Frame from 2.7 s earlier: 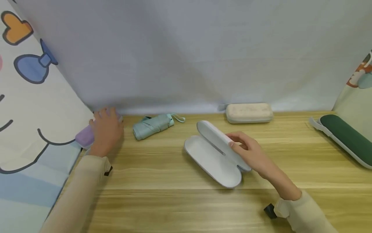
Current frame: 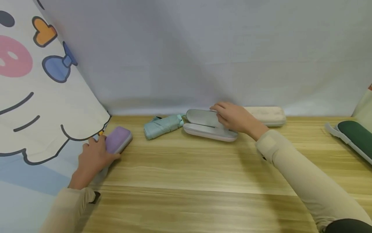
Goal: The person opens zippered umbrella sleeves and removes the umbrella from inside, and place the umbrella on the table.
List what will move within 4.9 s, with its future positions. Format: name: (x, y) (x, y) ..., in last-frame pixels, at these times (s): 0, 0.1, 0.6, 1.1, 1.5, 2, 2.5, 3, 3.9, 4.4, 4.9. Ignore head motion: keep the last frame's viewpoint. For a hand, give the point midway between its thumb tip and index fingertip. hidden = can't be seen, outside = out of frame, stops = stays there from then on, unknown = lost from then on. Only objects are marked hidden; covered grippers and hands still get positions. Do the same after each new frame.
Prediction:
purple umbrella case: (108, 149) (108, 149) (129, 156) (163, 164) (188, 173) (207, 173) (220, 165) (229, 163) stops
left hand: (114, 145) (114, 145) (133, 152) (165, 160) (187, 171) (200, 170) (197, 165) (194, 169) (199, 176) (200, 173) (201, 172)
right hand: (210, 113) (210, 113) (212, 126) (207, 151) (205, 167) (217, 170) (229, 163) (238, 161) (237, 161) (233, 161) (233, 162)

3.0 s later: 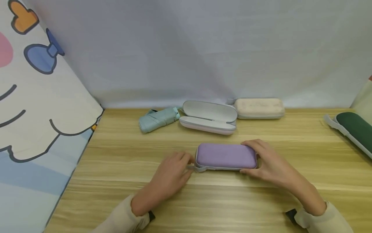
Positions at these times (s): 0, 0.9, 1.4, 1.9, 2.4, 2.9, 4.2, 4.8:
purple umbrella case: (226, 157) (228, 158) (228, 158) (227, 158) (228, 159) (229, 159) (227, 165) (222, 171)
left hand: (191, 163) (196, 171) (197, 167) (198, 167) (196, 170) (196, 170) (187, 167) (185, 161)
right hand: (235, 155) (235, 155) (231, 155) (231, 156) (231, 156) (231, 157) (229, 162) (225, 166)

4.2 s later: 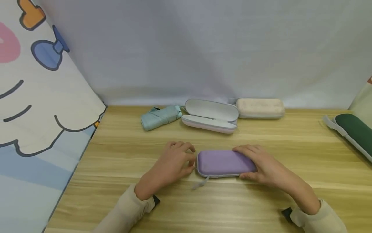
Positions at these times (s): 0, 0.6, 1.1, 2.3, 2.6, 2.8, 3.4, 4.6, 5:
purple umbrella case: (228, 163) (224, 169) (221, 172) (217, 173) (218, 173) (218, 173) (217, 173) (214, 177) (215, 178)
left hand: (189, 165) (187, 159) (188, 157) (205, 155) (207, 154) (208, 153) (209, 169) (206, 174) (206, 175)
right hand: (230, 160) (226, 164) (224, 167) (223, 168) (223, 168) (223, 168) (222, 169) (210, 158) (210, 159)

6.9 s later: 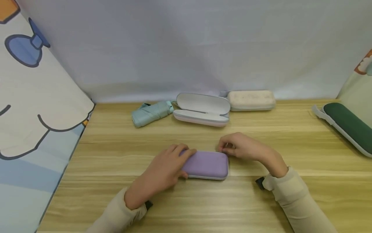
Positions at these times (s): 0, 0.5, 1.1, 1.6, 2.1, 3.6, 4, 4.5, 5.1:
purple umbrella case: (198, 164) (195, 159) (193, 154) stops
left hand: (190, 161) (187, 155) (185, 150) stops
right hand: (218, 150) (219, 148) (221, 147) (220, 151) (221, 157) (204, 167) (196, 167) (190, 169) (189, 168)

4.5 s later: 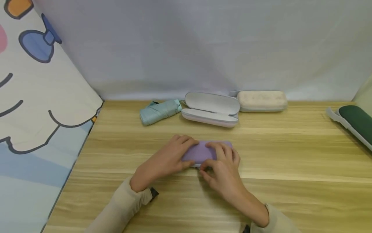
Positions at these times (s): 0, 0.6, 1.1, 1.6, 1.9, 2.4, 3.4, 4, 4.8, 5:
purple umbrella case: (203, 154) (204, 154) (204, 154) (205, 154) (207, 156) (208, 162) (203, 169) stops
left hand: (194, 150) (194, 150) (195, 150) (194, 151) (196, 147) (193, 143) (199, 152) (200, 152) (196, 149) (194, 148)
right hand: (198, 169) (197, 168) (210, 148) (217, 144) (218, 146) (220, 165) (216, 192) (217, 196) (217, 193) (216, 192)

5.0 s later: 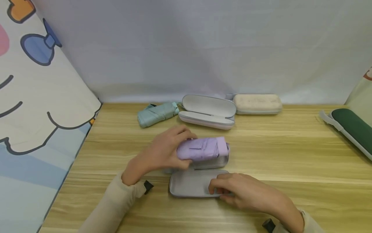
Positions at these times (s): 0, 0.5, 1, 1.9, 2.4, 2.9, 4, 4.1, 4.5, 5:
purple umbrella case: (200, 170) (200, 169) (203, 167) (209, 157) (213, 156) stops
folded purple umbrella: (201, 149) (181, 133) (163, 126) (155, 136) (151, 136) (150, 137) stops
left hand: (191, 149) (174, 134) (158, 128) (152, 135) (149, 135) (148, 136) (164, 142) (176, 148) (198, 168) (199, 170)
right hand: (212, 193) (212, 190) (215, 186) (220, 175) (224, 173) (224, 166) (251, 109) (251, 108) (249, 106) (247, 105)

